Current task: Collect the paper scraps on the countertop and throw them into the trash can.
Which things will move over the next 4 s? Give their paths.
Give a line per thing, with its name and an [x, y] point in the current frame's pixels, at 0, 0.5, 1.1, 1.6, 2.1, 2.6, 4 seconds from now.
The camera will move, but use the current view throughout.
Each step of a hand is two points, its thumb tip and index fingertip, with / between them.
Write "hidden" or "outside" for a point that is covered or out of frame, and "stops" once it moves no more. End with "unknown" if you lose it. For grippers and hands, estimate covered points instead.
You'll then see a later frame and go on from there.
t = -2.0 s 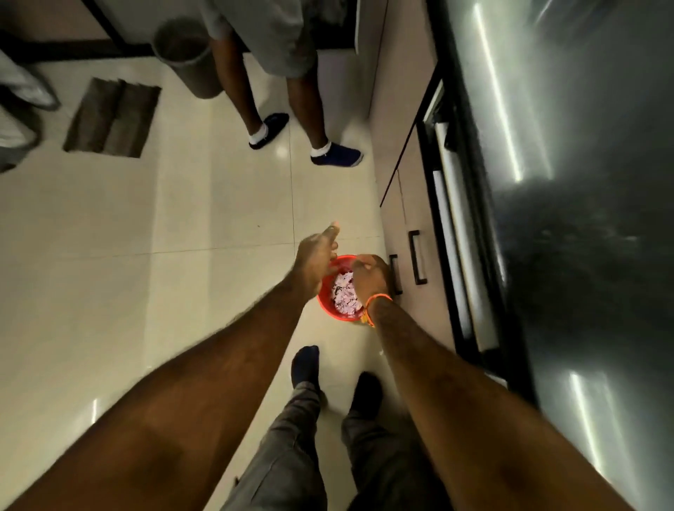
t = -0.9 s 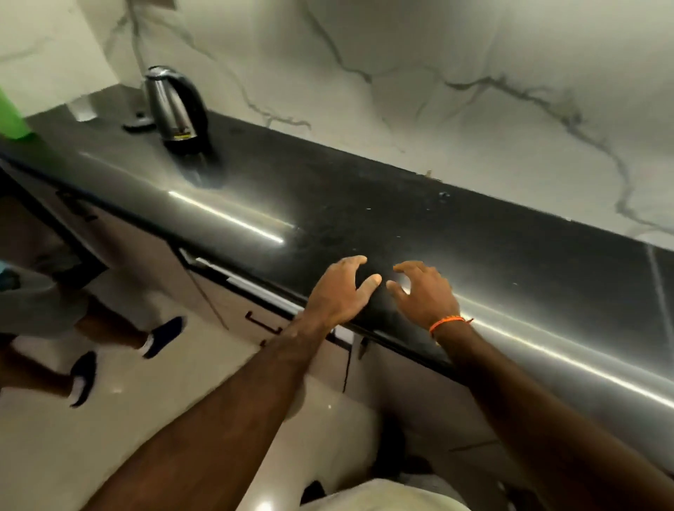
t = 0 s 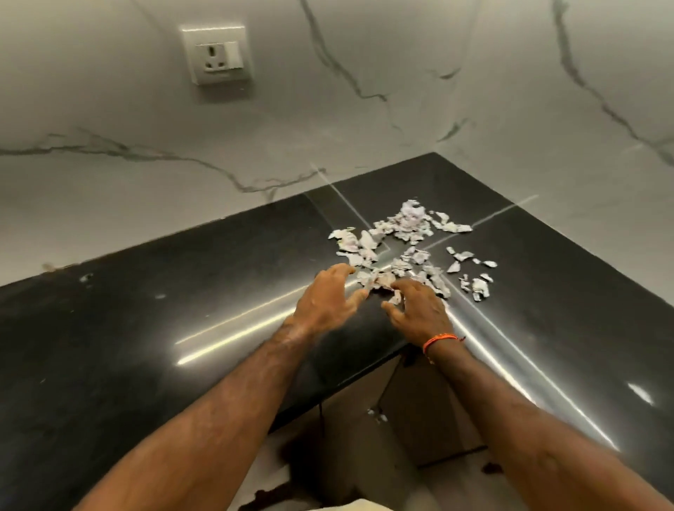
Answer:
large bunch of white paper scraps: [405, 248] [406, 244] [424, 232] [423, 238] [416, 241] [413, 238] [403, 227]
left hand: [367, 291]/[353, 268] [401, 295]/[391, 262] [438, 254]/[426, 231] [423, 231]/[411, 212] [408, 223]/[394, 208] [399, 221]/[397, 213] [388, 207]/[403, 206]
right hand: [383, 304]/[391, 286] [407, 299]/[452, 276] [463, 253]/[491, 250] [451, 221]/[464, 215] [402, 217]/[399, 214] [401, 252]/[406, 228] [453, 223]/[448, 237]

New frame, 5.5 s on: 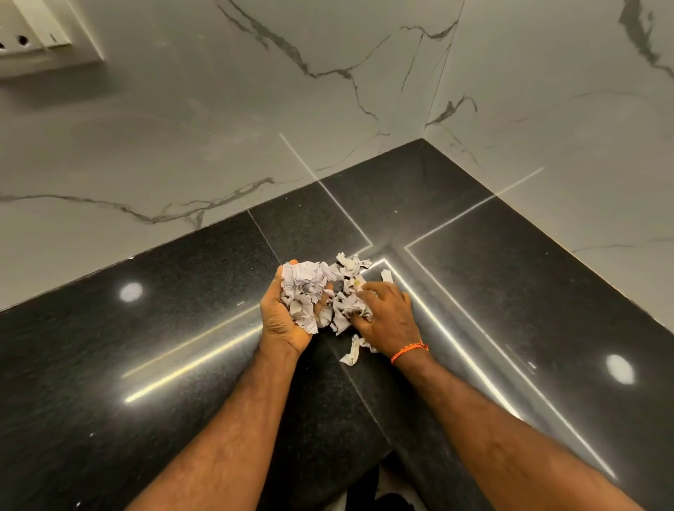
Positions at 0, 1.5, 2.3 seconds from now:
large bunch of white paper scraps: [316, 295] [311, 303] [301, 299]
left hand: [289, 268]/[306, 265] [290, 278]/[296, 267] [284, 278]/[292, 270]
right hand: [352, 315]/[357, 294] [341, 289]/[335, 279] [338, 305]/[336, 285]

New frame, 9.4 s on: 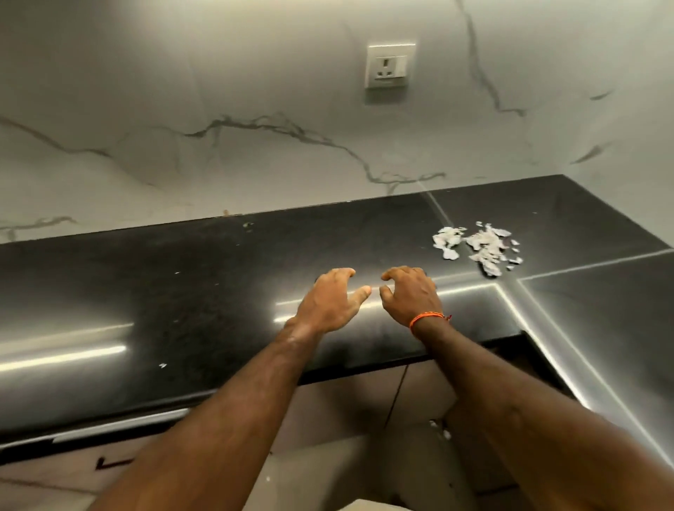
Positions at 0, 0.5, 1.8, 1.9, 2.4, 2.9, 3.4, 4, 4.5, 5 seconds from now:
small bunch of white paper scraps: [479, 247] [479, 247] [475, 253] [473, 256] [477, 267] [439, 262] [442, 264] [439, 261] [435, 252] [421, 260]
left hand: [368, 288]/[352, 269] [473, 270]/[456, 252] [486, 239]/[477, 224] [492, 238]/[480, 221] [496, 220]/[487, 208] [445, 208]/[442, 208] [439, 215]/[438, 217] [445, 222]/[446, 220] [444, 209]/[449, 227] [417, 223]/[428, 220]
right hand: [384, 288]/[384, 279] [489, 280]/[489, 273] [500, 226]/[522, 222] [504, 223]/[517, 218] [507, 214]/[516, 210] [458, 226]/[453, 223] [456, 239]/[459, 232] [457, 246]/[458, 243] [447, 211]/[439, 224] [487, 234]/[489, 236]

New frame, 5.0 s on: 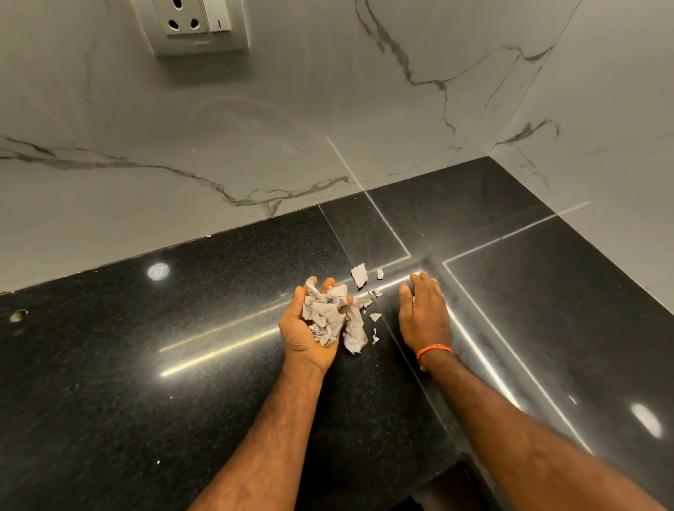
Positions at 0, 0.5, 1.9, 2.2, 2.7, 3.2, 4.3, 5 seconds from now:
small bunch of white paper scraps: [324, 313] [298, 319] [301, 338] [283, 332] [258, 336] [259, 341] [275, 359] [262, 350]
left hand: [304, 290]/[320, 280] [277, 299]/[292, 289] [284, 308]/[304, 301] [276, 304]/[289, 302] [238, 312]/[255, 303] [237, 318]/[253, 307] [254, 334]/[270, 325] [238, 325]/[255, 314]
right hand: [406, 287]/[409, 281] [348, 279]/[351, 260] [312, 286]/[315, 306] [279, 309]/[280, 312] [322, 311]/[341, 295] [311, 317]/[304, 313] [310, 319]/[302, 312] [326, 339]/[324, 333]

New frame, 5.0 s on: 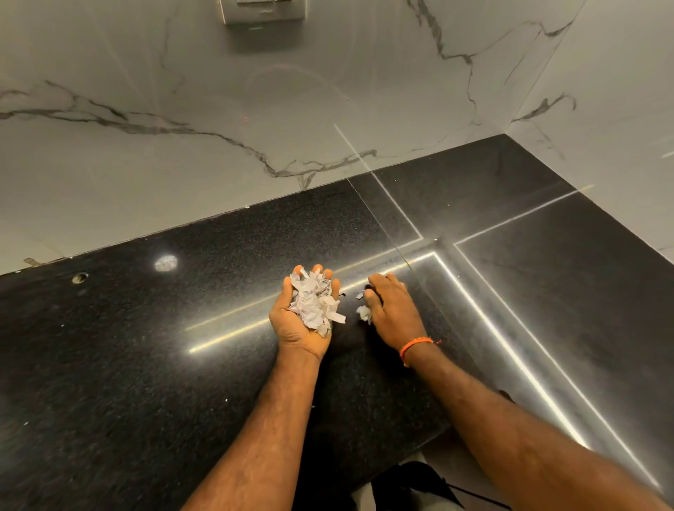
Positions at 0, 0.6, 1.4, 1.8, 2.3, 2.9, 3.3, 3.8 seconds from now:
small bunch of white paper scraps: [314, 301] [290, 306] [309, 311] [315, 309] [317, 286] [174, 339] outside hidden
left hand: [291, 279]/[306, 269] [266, 285]/[281, 274] [286, 289]/[302, 278] [293, 287]/[310, 278] [288, 266]/[308, 252] [105, 357]/[124, 309] outside unknown
right hand: [369, 293]/[366, 289] [323, 299]/[321, 272] [362, 329]/[346, 298] [361, 300]/[357, 301] [342, 276]/[346, 263] [193, 310]/[194, 298] outside unknown

